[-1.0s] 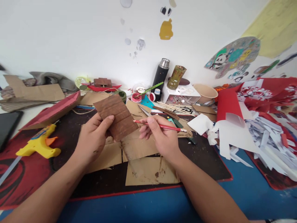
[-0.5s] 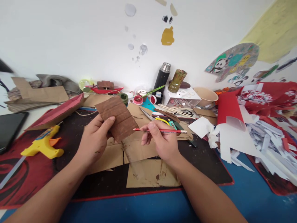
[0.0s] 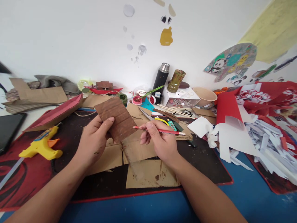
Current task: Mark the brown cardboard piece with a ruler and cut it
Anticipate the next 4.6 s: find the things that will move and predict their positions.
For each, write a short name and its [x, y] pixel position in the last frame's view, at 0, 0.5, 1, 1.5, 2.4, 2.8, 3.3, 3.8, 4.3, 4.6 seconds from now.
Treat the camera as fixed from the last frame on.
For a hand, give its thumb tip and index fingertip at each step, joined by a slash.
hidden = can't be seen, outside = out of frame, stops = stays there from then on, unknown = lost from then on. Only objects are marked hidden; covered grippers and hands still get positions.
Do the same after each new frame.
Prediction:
brown cardboard piece: hidden [117, 121] [113, 119] [107, 115] [115, 121] [136, 144] [117, 122] [117, 123] [109, 115] [105, 113]
red pencil: [159, 131] [155, 131] [149, 135] [136, 152] [160, 127] [159, 130] [164, 127] [161, 129] [169, 127] [169, 126]
clear plastic ruler: [130, 160] [130, 160] [130, 160] [129, 155] [146, 131] [149, 129] [144, 121] [148, 121] [147, 121] [145, 121]
right hand: [147, 122]/[139, 129] [140, 123]/[134, 129] [130, 132]/[134, 140] [120, 158]/[127, 149] [142, 122]/[149, 123] [141, 125]/[149, 124] [147, 118]/[153, 121] [146, 118]/[143, 126] [153, 113]/[152, 122] [155, 111]/[155, 121]

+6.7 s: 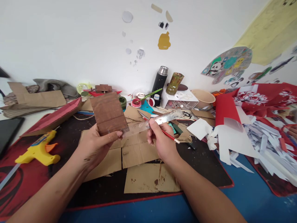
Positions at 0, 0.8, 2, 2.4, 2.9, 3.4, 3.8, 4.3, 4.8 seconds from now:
red pencil: [165, 133] [156, 135] stops
left hand: [125, 132]/[117, 124] [125, 133]/[119, 124] [126, 133]/[121, 124] [126, 132]/[120, 123] [127, 134]/[123, 122] stops
right hand: [149, 117]/[150, 129] [141, 123]/[140, 133] stops

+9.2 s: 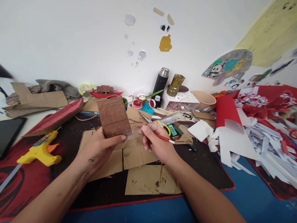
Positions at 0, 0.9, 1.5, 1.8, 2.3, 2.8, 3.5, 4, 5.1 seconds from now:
brown cardboard piece: [114, 118] [109, 115] [105, 114] [106, 114] [111, 117] [113, 118] stops
red pencil: [156, 134] [156, 137] [150, 145] [158, 139] [163, 138] [162, 138] [160, 141] [162, 139] [160, 142]
clear plastic ruler: [151, 126] [148, 122] [144, 120] [145, 121] [149, 124] [149, 126] stops
left hand: [129, 136]/[124, 125] [125, 133]/[118, 121] [124, 132]/[116, 118] [125, 132]/[119, 120] [129, 136]/[123, 123] [130, 136]/[124, 125] [130, 137]/[123, 125] [130, 136]/[124, 125] [130, 137]/[125, 125]
right hand: [141, 125]/[141, 134] [143, 124]/[138, 135] [129, 140]/[133, 152] [140, 131]/[140, 146] [149, 125]/[141, 134] [149, 124]/[140, 132] [146, 129]/[139, 141] [148, 125]/[141, 137] [144, 128]/[138, 139]

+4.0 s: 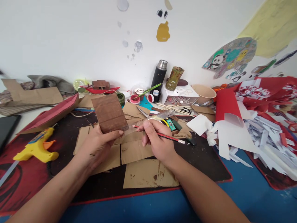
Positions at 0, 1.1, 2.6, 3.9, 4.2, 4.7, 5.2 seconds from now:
red pencil: [159, 134] [156, 137] [156, 138] [153, 139] stops
clear plastic ruler: [147, 121] [147, 122] [147, 120] [147, 122] [148, 124] [150, 126] [151, 127]
left hand: [127, 132]/[120, 121] [127, 132]/[122, 120] [125, 131]/[119, 121] [127, 133]/[122, 122] [130, 134]/[126, 124] [130, 136]/[128, 125] [131, 137]/[128, 126]
right hand: [144, 120]/[138, 132] [140, 123]/[135, 135] [139, 125]/[132, 135] [133, 130]/[130, 136] [130, 135]/[128, 139] [133, 131]/[128, 139] [133, 131]/[128, 139]

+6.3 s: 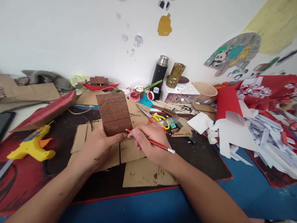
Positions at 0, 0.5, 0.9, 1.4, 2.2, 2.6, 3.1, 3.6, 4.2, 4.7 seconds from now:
brown cardboard piece: [114, 115] [115, 114] [114, 114] [114, 114] [114, 114] [112, 113] [92, 105] [103, 109] [108, 111] [102, 106]
red pencil: [150, 141] [150, 141] [150, 141] [150, 141] [149, 141] [150, 141] [152, 137] [156, 130] [159, 128] [166, 125]
clear plastic ruler: [152, 126] [152, 126] [151, 126] [151, 125] [151, 125] [150, 124] [135, 104] [145, 112] [152, 116] [157, 112]
left hand: [132, 136]/[128, 124] [132, 137]/[129, 125] [131, 136]/[128, 124] [131, 136]/[127, 123] [131, 136]/[128, 123] [130, 134]/[125, 122] [114, 120]/[104, 112] [120, 125]/[111, 115] [124, 128]/[118, 119] [114, 116]/[113, 116]
right hand: [131, 129]/[127, 140] [132, 128]/[127, 139] [131, 129]/[127, 140] [131, 130]/[128, 141] [130, 131]/[128, 141] [131, 129]/[128, 139] [133, 126]/[131, 136] [140, 117]/[135, 126] [141, 115]/[137, 125] [150, 109]/[143, 121]

